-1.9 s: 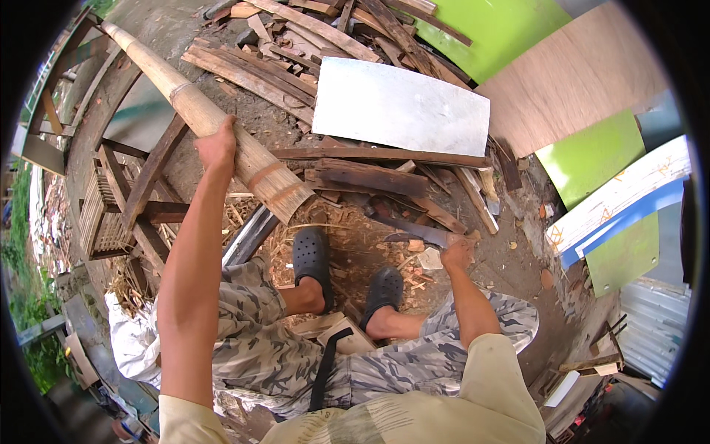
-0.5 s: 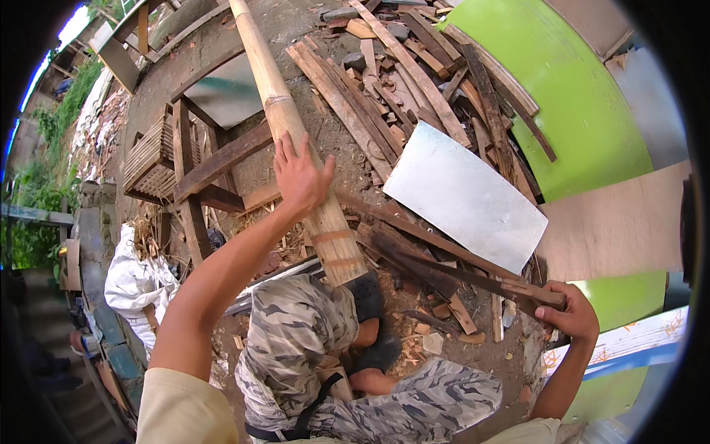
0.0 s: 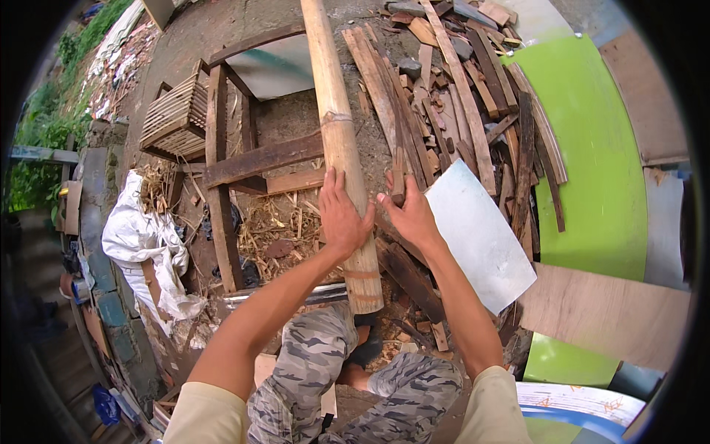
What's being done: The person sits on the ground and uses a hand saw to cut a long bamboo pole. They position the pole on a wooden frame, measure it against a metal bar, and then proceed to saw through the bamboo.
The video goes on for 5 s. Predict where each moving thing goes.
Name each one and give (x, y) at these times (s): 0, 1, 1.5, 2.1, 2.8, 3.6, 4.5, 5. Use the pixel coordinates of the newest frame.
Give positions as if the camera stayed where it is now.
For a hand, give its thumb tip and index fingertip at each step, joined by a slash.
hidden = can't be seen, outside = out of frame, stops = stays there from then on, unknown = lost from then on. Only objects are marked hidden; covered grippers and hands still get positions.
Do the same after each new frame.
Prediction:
long bamboo pole: (335, 117) (330, 60) (326, 52) (314, 33) (313, 37) (316, 38) (323, 25) (326, 26)
hand saw with wooden handle: (398, 164) (357, 73) (355, 89) (350, 97) (354, 109) (355, 98) outside outside
left hand: (371, 201)/(340, 169) (383, 228)/(351, 195) (377, 243)/(350, 218) (332, 39)/(296, 39) (330, 46)/(296, 43) (332, 42)/(293, 41) (330, 35)/(316, 44) (319, 46)/(317, 49)
right hand: (382, 197)/(398, 183) (341, 125)/(358, 108) (347, 141)/(351, 133) (337, 141)/(339, 138) (339, 154)/(344, 139) (322, 134)/(345, 129) outside outside

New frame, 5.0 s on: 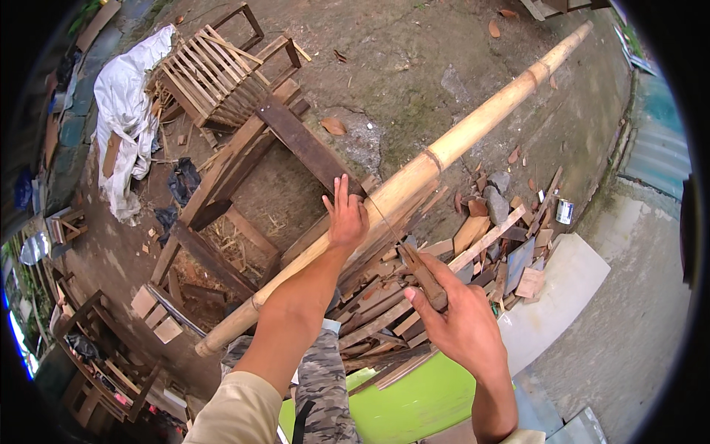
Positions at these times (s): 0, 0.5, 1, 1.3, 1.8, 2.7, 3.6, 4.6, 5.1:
long bamboo pole: (397, 191) (405, 185) (404, 186) (401, 185) (398, 183) (366, 212) (306, 278) (300, 307) (304, 336)
hand saw with wooden handle: (404, 250) (386, 218) (386, 229) (376, 212) (419, 286) (328, 292) (247, 355) (248, 371) (250, 396)
left hand: (360, 205)/(358, 202) (357, 208)/(357, 204) (352, 209)/(353, 204) (351, 211)/(352, 203) (350, 206)/(352, 202) (344, 201)/(347, 191) (256, 336)/(247, 319) (261, 347)/(257, 330) (253, 371)/(242, 346)
right hand: (412, 291)/(425, 259) (380, 246)/(396, 221) (377, 285)/(392, 246) (368, 264)/(385, 237) (413, 352)/(439, 306) (267, 290)/(289, 289) (234, 346)/(246, 351) (225, 364)/(246, 364) (220, 389)/(241, 393)

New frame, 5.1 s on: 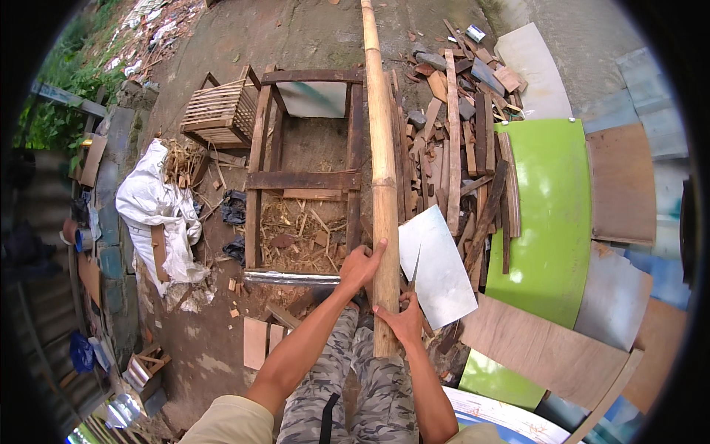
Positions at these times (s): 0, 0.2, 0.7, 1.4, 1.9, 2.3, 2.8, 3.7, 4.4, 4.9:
long bamboo pole: (380, 139) (376, 154) (337, 188) (246, 263) (193, 234) (161, 216) (110, 214) (231, 185) (237, 204) (254, 195)
hand saw with wooden handle: (410, 286) (406, 322) (363, 352) (342, 345) (230, 293) (192, 265) (139, 241) (391, 266) (370, 316) (454, 331)
left hand: (387, 247)/(364, 252) (374, 214)/(379, 229) (347, 268)/(335, 264) (259, 379)/(247, 364) (208, 376)/(210, 364) (171, 352)/(186, 348) (149, 290)/(161, 291) (345, 284)/(361, 294) (244, 215)/(258, 227) (253, 174)/(248, 183)
right hand: (375, 307)/(402, 301) (379, 335)/(401, 324) (338, 369)/(357, 359) (330, 351)/(343, 339) (199, 287)/(228, 278) (168, 272)/(192, 264) (133, 259)/(150, 251) (332, 339)/(358, 319) (351, 358)/(366, 346) (421, 379)/(434, 369)

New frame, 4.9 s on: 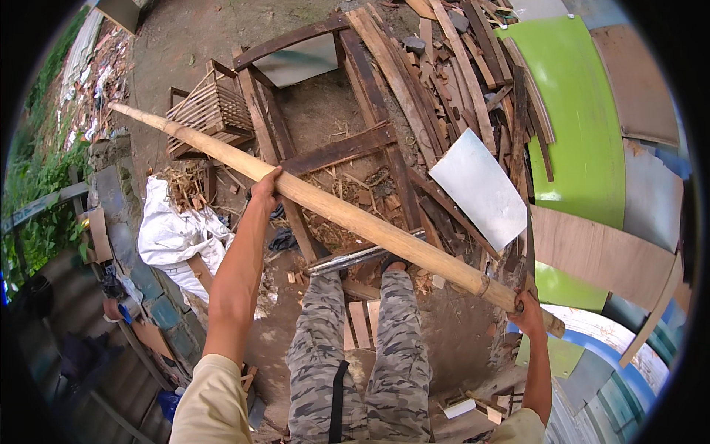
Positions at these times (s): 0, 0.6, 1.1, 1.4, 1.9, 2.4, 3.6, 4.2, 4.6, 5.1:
long bamboo pole: (291, 186) (325, 186) (325, 190) (309, 199) (306, 189) (308, 200) (323, 201) stops
hand saw with wooden handle: (529, 261) (489, 213) (486, 210) (476, 202) (474, 175) (475, 190) (479, 199) (489, 205) stops
left hand: (278, 163)/(275, 173) (326, 175)/(320, 184) (325, 183)/(325, 189) (307, 190)/(308, 193) (302, 181)/(307, 183) (303, 196)/(310, 196) (350, 227)/(332, 209) (362, 217)/(343, 187) stops
right hand: (509, 314)/(519, 303) (457, 273)/(473, 266) (449, 256)/(464, 252) (440, 249)/(456, 243) (441, 221)/(456, 215) (437, 231)/(453, 228) (441, 235)/(458, 227) (437, 227)/(457, 224) stops

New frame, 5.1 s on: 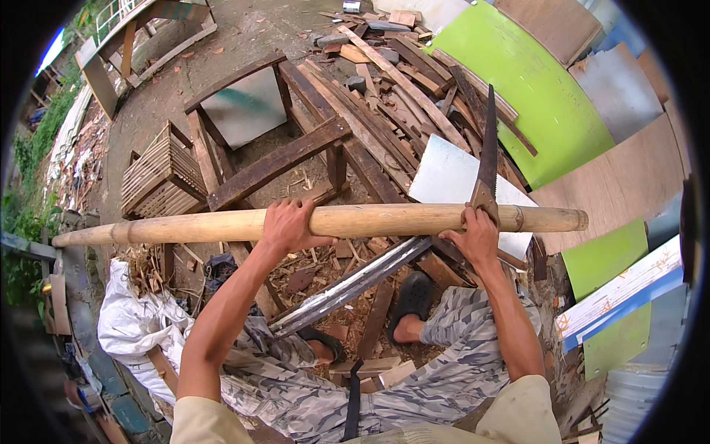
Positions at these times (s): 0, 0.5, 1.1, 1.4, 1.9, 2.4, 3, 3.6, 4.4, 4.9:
hand saw with wooden handle: (486, 166) (475, 200) (367, 288) (364, 288) (361, 294) (361, 276) (359, 282) (360, 304) stops
left hand: (336, 246)/(309, 210) (351, 242)/(333, 212) (353, 221)/(328, 208) (351, 218)/(326, 205) (350, 218)/(322, 212) (352, 218)/(323, 214) (347, 215)/(322, 204) (347, 215)/(320, 209) (358, 218)/(323, 223) (349, 215)/(322, 214)
right hand: (443, 235)/(466, 218) (465, 250)/(476, 245) (365, 349)/(383, 322) (360, 352)/(377, 328) (355, 354)/(371, 329) (357, 328)/(373, 303) (354, 328)/(371, 301) (358, 353)/(375, 327) (362, 359)/(378, 334) (357, 351)/(373, 325)

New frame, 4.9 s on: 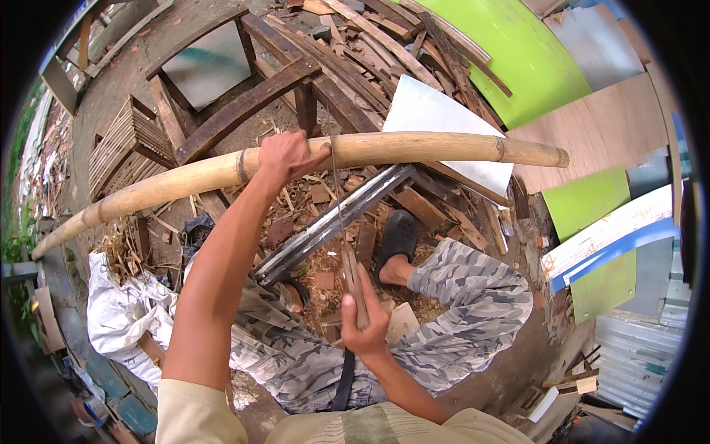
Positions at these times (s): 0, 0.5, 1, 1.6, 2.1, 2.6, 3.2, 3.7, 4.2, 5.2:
long bamboo pole: (251, 164) (251, 162) (252, 162) (250, 166) (249, 166) (253, 164) (246, 165) (316, 148) stops
hand saw with wooden handle: (344, 233) (344, 188) (339, 171) (348, 237) (342, 230) (343, 198) (431, 192) (459, 188) (444, 176) (436, 193)
left hand: (324, 148)/(296, 152) (327, 147)/(296, 150) (328, 147)/(295, 155) (325, 138)/(298, 152) (323, 135)/(298, 152) (323, 137)/(301, 147) (310, 183)/(283, 152) (395, 158)/(364, 133) (391, 156)/(364, 133) (392, 135)/(370, 128)
right hand: (349, 288)/(363, 257) (343, 243)/(358, 212) (340, 226)/(354, 196) (353, 290)/(364, 258) (347, 280)/(361, 248) (348, 268)/(359, 241) (435, 279)/(449, 251) (469, 266)/(475, 243) (466, 241)/(467, 222) (443, 244)/(449, 220)

